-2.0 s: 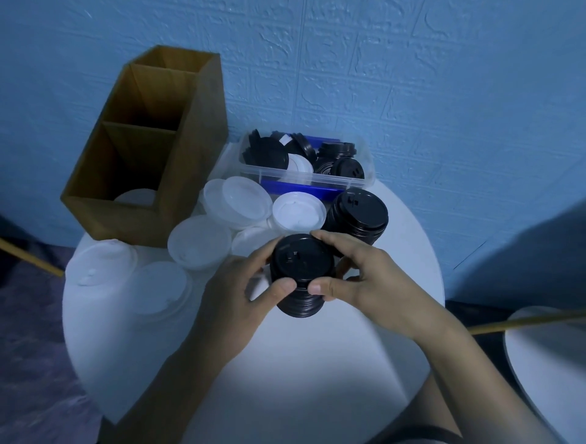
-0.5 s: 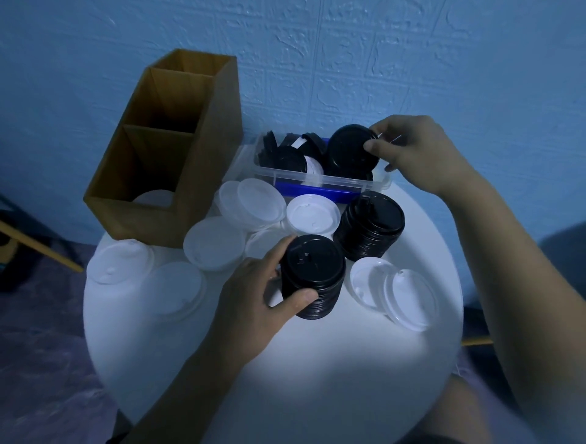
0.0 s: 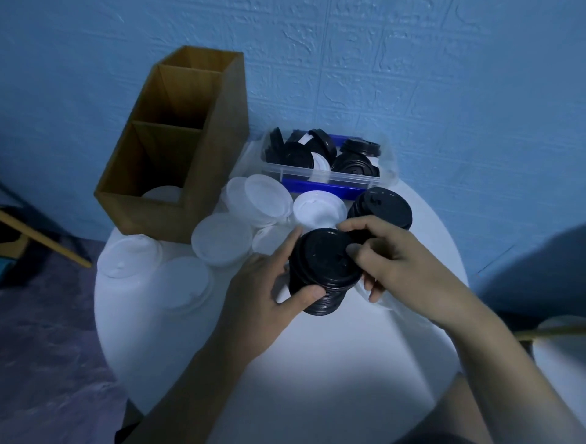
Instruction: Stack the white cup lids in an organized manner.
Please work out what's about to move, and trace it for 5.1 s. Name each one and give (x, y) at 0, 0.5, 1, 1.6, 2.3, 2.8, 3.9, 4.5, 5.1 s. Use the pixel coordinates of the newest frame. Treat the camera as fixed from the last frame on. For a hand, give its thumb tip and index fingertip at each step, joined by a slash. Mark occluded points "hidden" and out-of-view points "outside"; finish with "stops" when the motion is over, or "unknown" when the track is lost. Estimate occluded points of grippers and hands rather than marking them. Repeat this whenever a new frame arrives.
black cup lid: (330, 257) (330, 255) (329, 257) (328, 261) (324, 256) (323, 257) (315, 251) (317, 256) (329, 260)
left hand: (319, 293)/(299, 227) (323, 291)/(308, 234) (323, 297)/(309, 237) (329, 306)/(314, 250) (329, 302)/(309, 230) (294, 266)/(301, 231) (312, 289)/(290, 226) (318, 300)/(301, 243) (326, 293)/(302, 245)
right hand: (349, 247)/(336, 232) (331, 290)/(329, 225) (329, 285)/(319, 230) (322, 291)/(311, 234) (326, 290)/(328, 229) (325, 285)/(327, 232) (331, 282)/(317, 233) (324, 283)/(308, 227) (314, 292)/(309, 228)

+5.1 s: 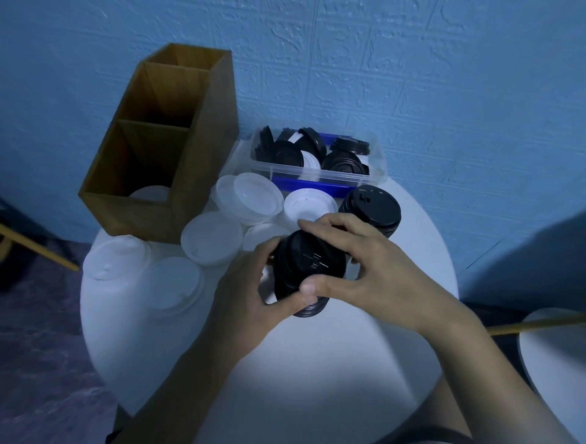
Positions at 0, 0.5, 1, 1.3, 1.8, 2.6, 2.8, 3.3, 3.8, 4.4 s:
stack of black cup lids: (302, 282) (302, 283) (302, 282) (303, 282) (306, 281) (302, 272) (301, 270) (301, 269) (301, 268) (285, 288)
black cup lid: (316, 256) (307, 255) (307, 256) (306, 257) (308, 256) (302, 253) (301, 252) (302, 252) (301, 250) (283, 270)
black cup lid: (286, 157) (286, 157) (286, 157) (286, 157) (286, 157) (286, 157) (286, 157) (284, 154) (314, 200) (309, 224)
left hand: (314, 290)/(290, 243) (309, 302)/(292, 242) (311, 300)/(293, 242) (313, 299)/(292, 232) (282, 268)/(288, 232) (302, 288)/(283, 227) (302, 290)/(282, 231) (304, 293)/(283, 231) (302, 290)/(283, 230) (284, 311)/(275, 253)
right hand: (302, 289)/(297, 226) (302, 278)/(303, 226) (296, 283)/(297, 229) (299, 284)/(301, 232) (315, 291)/(311, 234) (326, 244)/(317, 205) (328, 164)/(322, 152) (282, 153)/(288, 151) (317, 171)/(314, 172) (305, 233)/(298, 216)

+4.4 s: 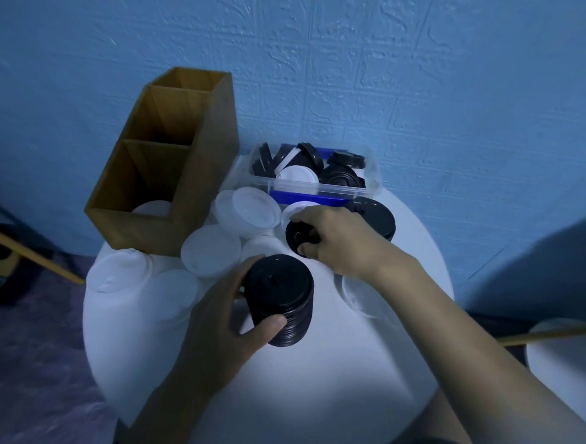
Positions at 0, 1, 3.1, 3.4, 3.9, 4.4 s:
stack of black cup lids: (280, 300) (261, 323) (264, 326) (277, 319) (303, 322) (304, 322)
black cup lid: (278, 282) (258, 303) (261, 306) (275, 299) hidden hidden
black cup lid: (305, 237) (306, 265) (306, 283) (312, 264) (307, 296) (308, 297)
left hand: (279, 323)/(271, 266) (255, 347)/(247, 279) (261, 348)/(252, 280) (271, 341)/(269, 276) (307, 336)/(300, 274) (312, 346)/(304, 283)
right hand: (301, 245)/(294, 229) (320, 254)/(306, 243) (294, 301)/(301, 265) (313, 287)/(311, 239) (300, 319)/(287, 272) (311, 325)/(294, 273)

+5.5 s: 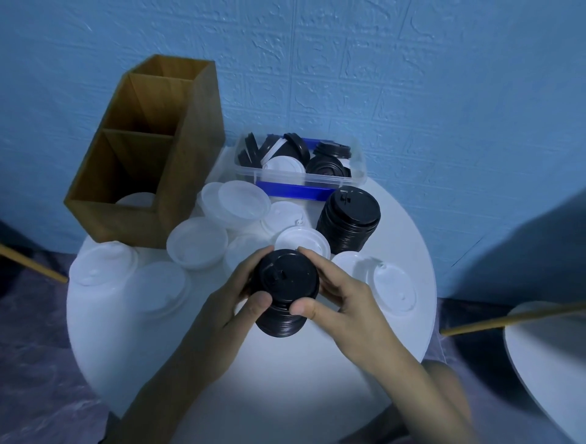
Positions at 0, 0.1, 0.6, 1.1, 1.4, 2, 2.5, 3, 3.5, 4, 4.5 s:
stack of black cup lids: (284, 298) (283, 296) (280, 283) (280, 283) (280, 282) (279, 282) (281, 295) stops
black cup lid: (287, 276) (286, 274) (279, 263) (280, 265) (281, 265) (281, 264) hidden hidden hidden hidden hidden
black cup lid: (332, 149) (332, 149) (332, 149) (329, 149) (327, 151) (324, 127) (291, 267) (292, 266) (304, 268) (294, 268) (299, 266)
left hand: (274, 292)/(276, 250) (282, 306)/(275, 251) (276, 297)/(268, 243) (273, 301)/(268, 243) (274, 300)/(269, 244) (275, 302)/(267, 242) (282, 300)/(265, 242) (285, 303)/(276, 247) stops
right hand: (289, 305)/(292, 255) (288, 305)/(291, 256) (332, 170)/(325, 170) (317, 147)/(328, 150) (313, 150)/(329, 148) (313, 128)/(332, 114) (290, 298)/(290, 238) (285, 291)/(296, 243) (307, 305)/(287, 237) (288, 295)/(292, 239) (310, 293)/(294, 243)

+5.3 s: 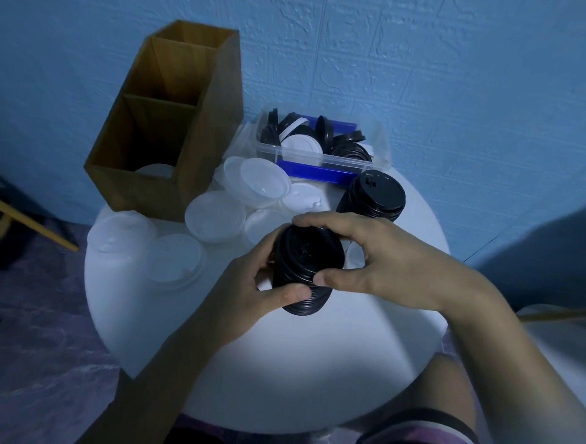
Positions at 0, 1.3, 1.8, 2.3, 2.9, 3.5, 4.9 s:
stack of black cup lids: (304, 278) (308, 275) (309, 274) (305, 270) (302, 263) (302, 260) (307, 269)
black cup lid: (351, 156) (351, 156) (351, 156) (351, 156) (348, 151) (346, 147) (318, 241)
right hand: (316, 277)/(295, 224) (303, 285)/(314, 230) (305, 282)/(314, 231) (311, 280)/(315, 225) (353, 167)/(334, 159) (348, 157)/(348, 141) (302, 259)/(315, 220)

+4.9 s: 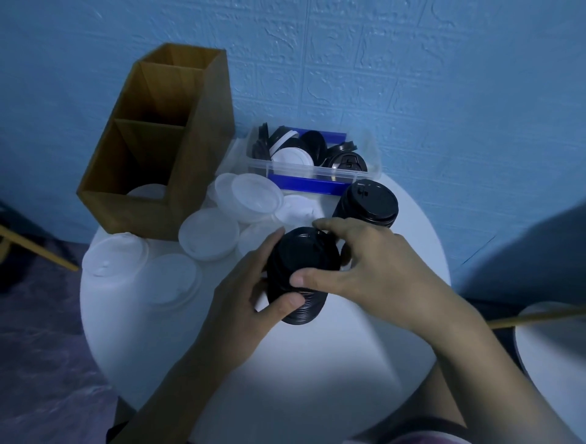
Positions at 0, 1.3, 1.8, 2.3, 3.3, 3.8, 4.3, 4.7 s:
black cup lid: (348, 166) (348, 166) (348, 166) (348, 166) (348, 166) (340, 156) (318, 242) (301, 264)
left hand: (299, 298)/(283, 232) (296, 298)/(288, 242) (298, 297)/(289, 245) (311, 317)/(297, 245) (299, 303)/(290, 242) (296, 301)/(286, 240) (298, 296)/(287, 234) (301, 294)/(290, 237)
right hand: (291, 276)/(304, 235) (322, 291)/(293, 234) (307, 289)/(293, 235) (301, 293)/(298, 239) (355, 139)/(346, 136) (345, 157)/(346, 147) (315, 227)/(304, 217) (298, 255)/(313, 239)

